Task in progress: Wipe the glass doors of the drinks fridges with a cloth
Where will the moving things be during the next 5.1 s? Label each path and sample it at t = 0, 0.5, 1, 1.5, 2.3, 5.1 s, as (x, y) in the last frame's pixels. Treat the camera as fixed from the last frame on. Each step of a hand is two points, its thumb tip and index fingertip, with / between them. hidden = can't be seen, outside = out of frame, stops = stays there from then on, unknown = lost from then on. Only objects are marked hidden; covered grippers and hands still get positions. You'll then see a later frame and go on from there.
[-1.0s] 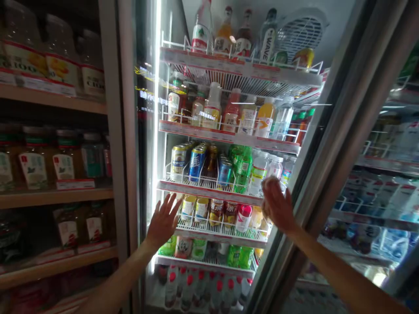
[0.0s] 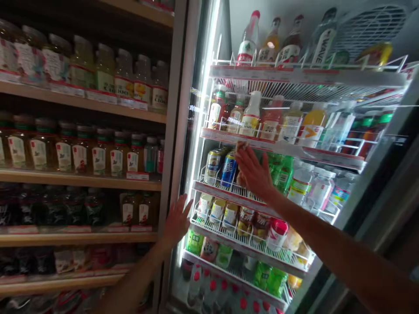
crumpled beige cloth: (242, 159) (221, 152) (196, 154) (245, 159) (365, 202) hidden
black-framed glass fridge door: (259, 179) (259, 179) (259, 179) (259, 179) (253, 172) hidden
left hand: (183, 216)/(192, 200) (183, 210)/(191, 193) (172, 211)/(177, 190) (184, 203)/(191, 186) (242, 200)/(250, 185) unknown
right hand: (240, 172)/(233, 154) (222, 169)/(212, 154) (199, 173)/(188, 157) (247, 174)/(238, 158) (349, 219)/(359, 198) unknown

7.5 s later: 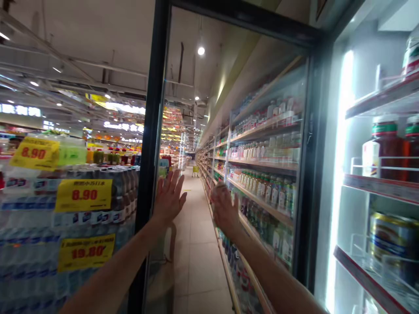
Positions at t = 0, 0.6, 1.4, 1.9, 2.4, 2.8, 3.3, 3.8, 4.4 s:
crumpled beige cloth: (219, 198) (216, 222) (274, 231) (264, 216) (216, 196) (206, 183) (222, 216) (205, 238) (207, 209)
black-framed glass fridge door: (228, 201) (229, 202) (232, 202) (236, 201) (235, 197) (238, 195) (240, 194) (243, 196) (235, 197)
left hand: (185, 193)/(184, 176) (187, 206)/(187, 190) (187, 222)/(189, 205) (186, 221)/(188, 205) (220, 221)/(221, 202) (203, 188)/(206, 181) (218, 215)/(227, 204) (202, 239)/(212, 230) (203, 217)/(212, 207)
right hand: (221, 208)/(218, 193) (219, 227)/(214, 212) (262, 231)/(268, 216) (254, 222)/(258, 206) (217, 213)/(216, 192) (244, 194)/(246, 178) (247, 195)/(251, 179) (244, 201)/(248, 187) (245, 201)/(248, 187)

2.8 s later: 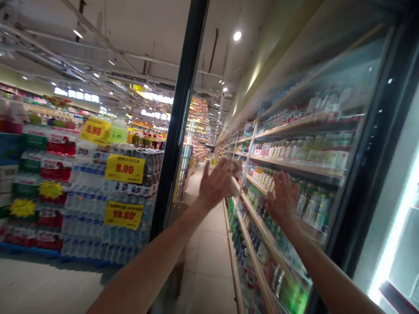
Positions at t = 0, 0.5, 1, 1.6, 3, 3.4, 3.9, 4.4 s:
crumpled beige cloth: (230, 173) (242, 209) (221, 226) (227, 199) (248, 191) (245, 146) (253, 142) (248, 162)
black-framed glass fridge door: (262, 192) (265, 191) (267, 194) (258, 193) (255, 190) (256, 186) (251, 184) (254, 187)
left hand: (227, 177)/(230, 170) (239, 207)/(249, 198) (218, 226)/(229, 220) (222, 205)/(232, 198) (246, 199)/(258, 192) (247, 164)/(254, 151) (255, 163)/(263, 149) (244, 179)/(255, 166)
right hand: (269, 192)/(274, 175) (273, 193)/(281, 178) (267, 199)/(275, 185) (268, 200)/(275, 186) (270, 201)/(275, 187) (277, 204)/(283, 189) (290, 206)/(300, 192) (285, 203)/(296, 189)

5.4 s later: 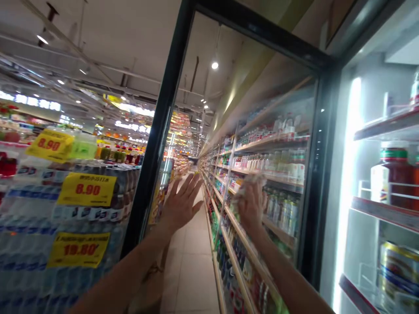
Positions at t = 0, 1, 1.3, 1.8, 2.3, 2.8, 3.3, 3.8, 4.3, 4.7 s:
crumpled beige cloth: (251, 188) (229, 232) (221, 247) (220, 254) (229, 254) (276, 254) (272, 241) (292, 219) (287, 206) (242, 194)
black-framed glass fridge door: (230, 205) (226, 212) (225, 206) (224, 208) (224, 207) (225, 209) (225, 210) (229, 208) (225, 213) (224, 210)
left hand: (203, 200)/(204, 180) (199, 237)/(206, 222) (199, 235)/(206, 220) (199, 235)/(206, 220) (198, 234)/(206, 219) (198, 235)/(206, 219) (190, 262)/(198, 245) (188, 228)/(190, 210) (189, 227)/(190, 210) (186, 224)/(188, 209)

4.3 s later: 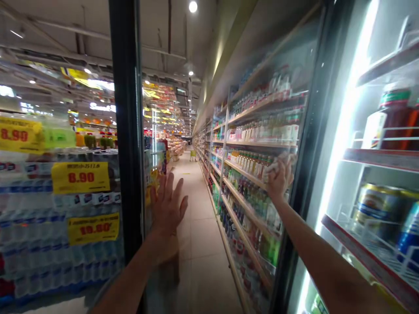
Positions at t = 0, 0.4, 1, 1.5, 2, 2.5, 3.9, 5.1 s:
crumpled beige cloth: (280, 166) (236, 159) (227, 143) (256, 117) (286, 118) (257, 107) (294, 141) (266, 144)
black-framed glass fridge door: (219, 179) (218, 176) (219, 173) (224, 170) (220, 161) (218, 161) (224, 170) (224, 174)
left hand: (186, 195)/(183, 179) (182, 194)/(181, 179) (191, 146)/(184, 125) (189, 150)/(185, 128) (187, 150)/(183, 128) (186, 149)/(183, 129) (188, 151)/(184, 132) (183, 162)/(183, 143)
right hand: (271, 173)/(275, 160) (237, 168)/(236, 151) (231, 151)/(227, 135) (250, 125)/(255, 108) (277, 113)/(285, 101) (252, 118)/(250, 101) (281, 141)/(289, 129) (258, 148)/(262, 134)

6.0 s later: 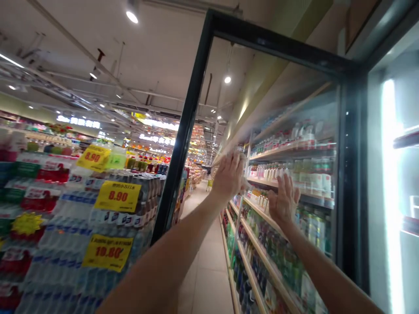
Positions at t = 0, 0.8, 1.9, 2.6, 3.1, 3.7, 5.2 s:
crumpled beige cloth: (236, 171) (224, 137) (210, 158) (253, 216) (261, 206) (247, 217) (229, 232)
left hand: (239, 171)/(240, 155) (237, 155)/(235, 140) (220, 174)/(222, 156) (252, 223)/(264, 209) (258, 214)/(267, 197) (247, 222)/(261, 208) (227, 236)/(241, 222)
right hand: (270, 190)/(278, 175) (270, 194)/(276, 179) (272, 198)/(276, 182) (274, 199)/(276, 184) (270, 201)/(278, 185) (276, 207)/(285, 192) (275, 207)/(284, 192)

